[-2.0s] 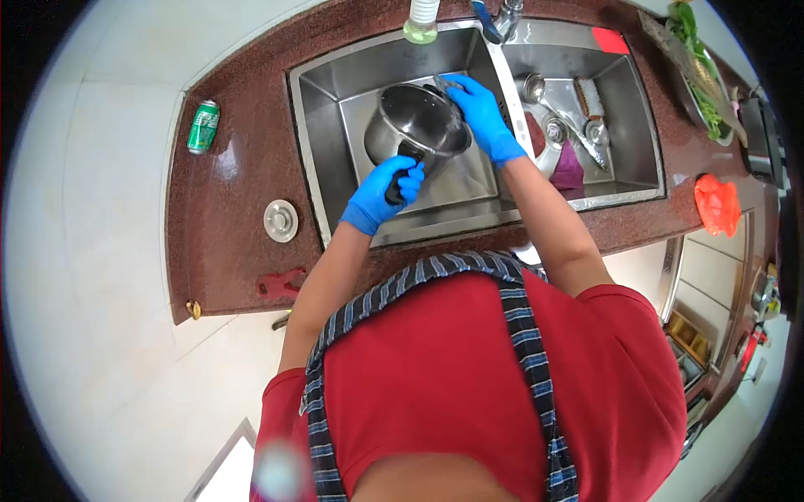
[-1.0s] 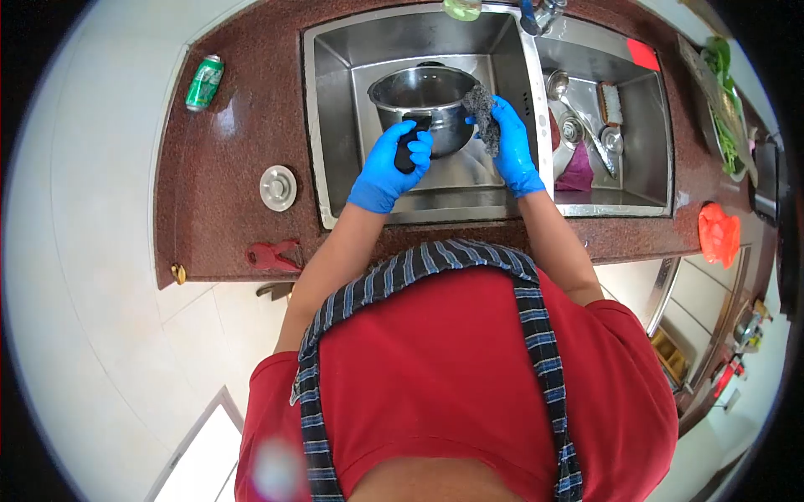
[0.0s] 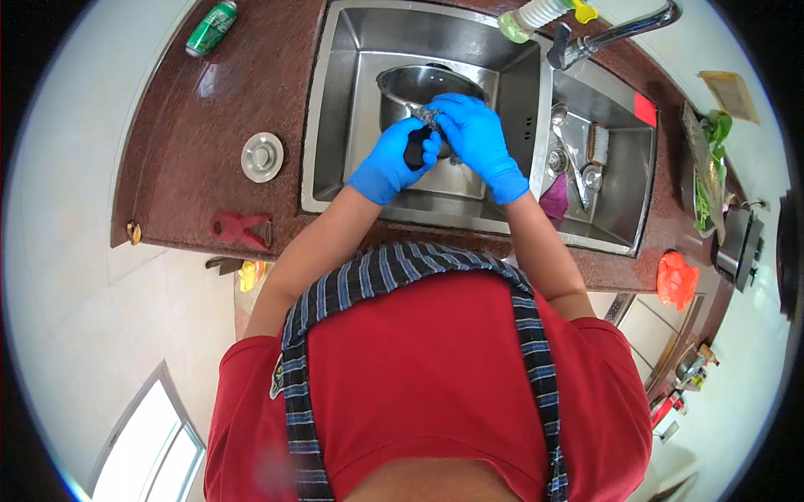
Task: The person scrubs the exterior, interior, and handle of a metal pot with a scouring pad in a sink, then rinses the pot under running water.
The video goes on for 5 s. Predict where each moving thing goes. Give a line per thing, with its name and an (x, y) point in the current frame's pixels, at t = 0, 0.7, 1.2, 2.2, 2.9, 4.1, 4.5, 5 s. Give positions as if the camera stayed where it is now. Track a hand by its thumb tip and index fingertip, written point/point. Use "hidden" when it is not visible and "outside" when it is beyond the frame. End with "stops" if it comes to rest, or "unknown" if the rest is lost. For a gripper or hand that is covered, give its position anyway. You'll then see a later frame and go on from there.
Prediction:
steel pot with black handle: (428, 103) (446, 99) (450, 103) (443, 105) (440, 99) (442, 91) (448, 93) (439, 96)
grey steel scouring pad: (428, 118) (457, 128) (426, 108) (450, 126) (448, 109) (466, 90) (450, 125) (476, 68)
left hand: (423, 120)/(435, 127) (425, 115)/(442, 121) (417, 121)/(410, 122) (427, 123)/(427, 125) (426, 115)/(434, 122) (422, 102)/(425, 107) (410, 101)/(410, 108) (403, 101)/(401, 108)
right hand: (439, 116)/(433, 107) (443, 122)/(437, 102) (418, 112)/(418, 109) (441, 121)/(440, 107) (441, 118)/(446, 107) (445, 97)/(455, 91) (433, 125)/(442, 119) (463, 65)/(467, 68)

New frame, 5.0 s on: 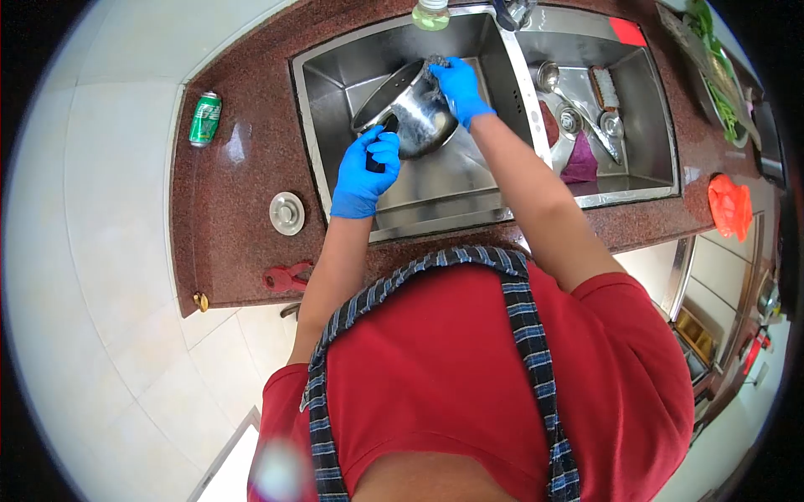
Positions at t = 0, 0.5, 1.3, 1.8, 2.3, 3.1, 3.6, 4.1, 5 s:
steel pot with black handle: (407, 109) (407, 105) (418, 120) (421, 121) (417, 120) (424, 103) (435, 89) stops
grey steel scouring pad: (435, 67) (413, 122) (454, 79) stops
chrome faucet lever: (501, 11) (501, 11) outside (491, 1) (486, 11) stops
left hand: (377, 127)/(377, 135) (382, 126)/(384, 133) (412, 153)/(418, 156) (406, 161)/(408, 165) (404, 163)/(407, 167) (399, 159)/(397, 144) (401, 47)/(435, 45) (389, 62)/(418, 59) (432, 100)/(438, 76)
right hand: (428, 67)/(435, 68) (411, 111)/(417, 105) (485, 3)/outside (463, 13)/outside (400, 62)/(394, 56) (398, 66)/(392, 49) (412, 50)/(407, 43) (398, 68)/(394, 66) (428, 67)/(413, 68)

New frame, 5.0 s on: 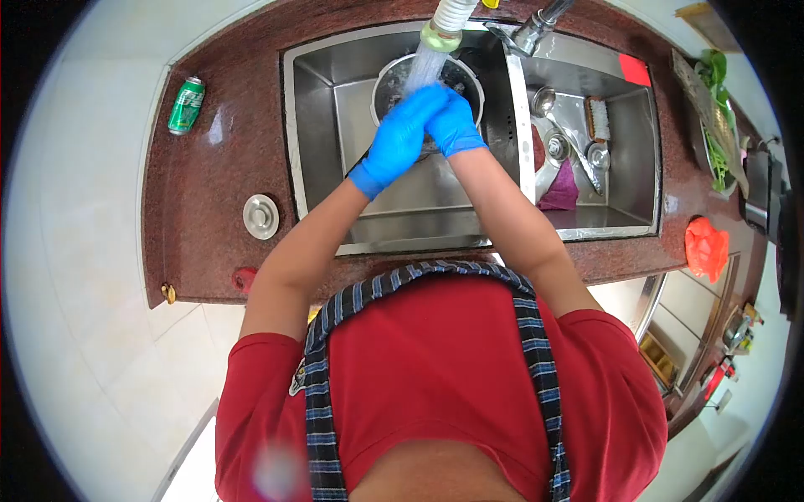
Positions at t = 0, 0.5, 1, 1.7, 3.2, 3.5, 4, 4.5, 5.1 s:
left hand: (426, 119)/(437, 96) (441, 141)/(452, 123) (436, 99)/(442, 95) (426, 133)/(443, 103) (362, 95)/(384, 83) (343, 99)/(363, 80) (340, 109)/(357, 89) (361, 103)/(384, 82) (406, 139)/(409, 132)
right hand: (427, 81)/(411, 79) (408, 98)/(396, 102) (404, 121)/(408, 117) (387, 154)/(373, 128) (427, 127)/(417, 127) (391, 163)/(386, 177) (372, 171)/(372, 180) (380, 205)/(388, 205) (474, 121)/(449, 110)

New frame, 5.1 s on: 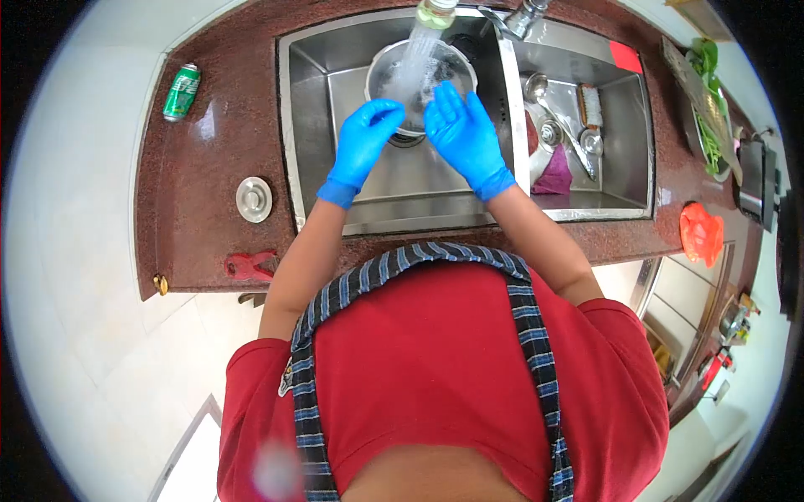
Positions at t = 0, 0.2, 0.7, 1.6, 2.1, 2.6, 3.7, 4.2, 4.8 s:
steel pot with black handle: (421, 87) (421, 87) (421, 87) (421, 87) (421, 87) (421, 87) (423, 91) (427, 105) (392, 123)
left hand: (401, 115)/(403, 109) (446, 163)/(438, 147) (455, 186)/(447, 180) (445, 149)/(434, 140) (450, 152)/(444, 121) (370, 90)/(411, 77) (388, 143)/(385, 143) (405, 152)/(405, 156) (392, 170)/(389, 169)
right hand: (467, 99)/(443, 89) (463, 93)/(434, 85) (409, 114)/(392, 101) (444, 78)/(388, 80) (465, 67)/(397, 73) (463, 66)/(429, 59) (443, 105)/(428, 97) (399, 115)/(390, 124) (426, 138)/(424, 135)

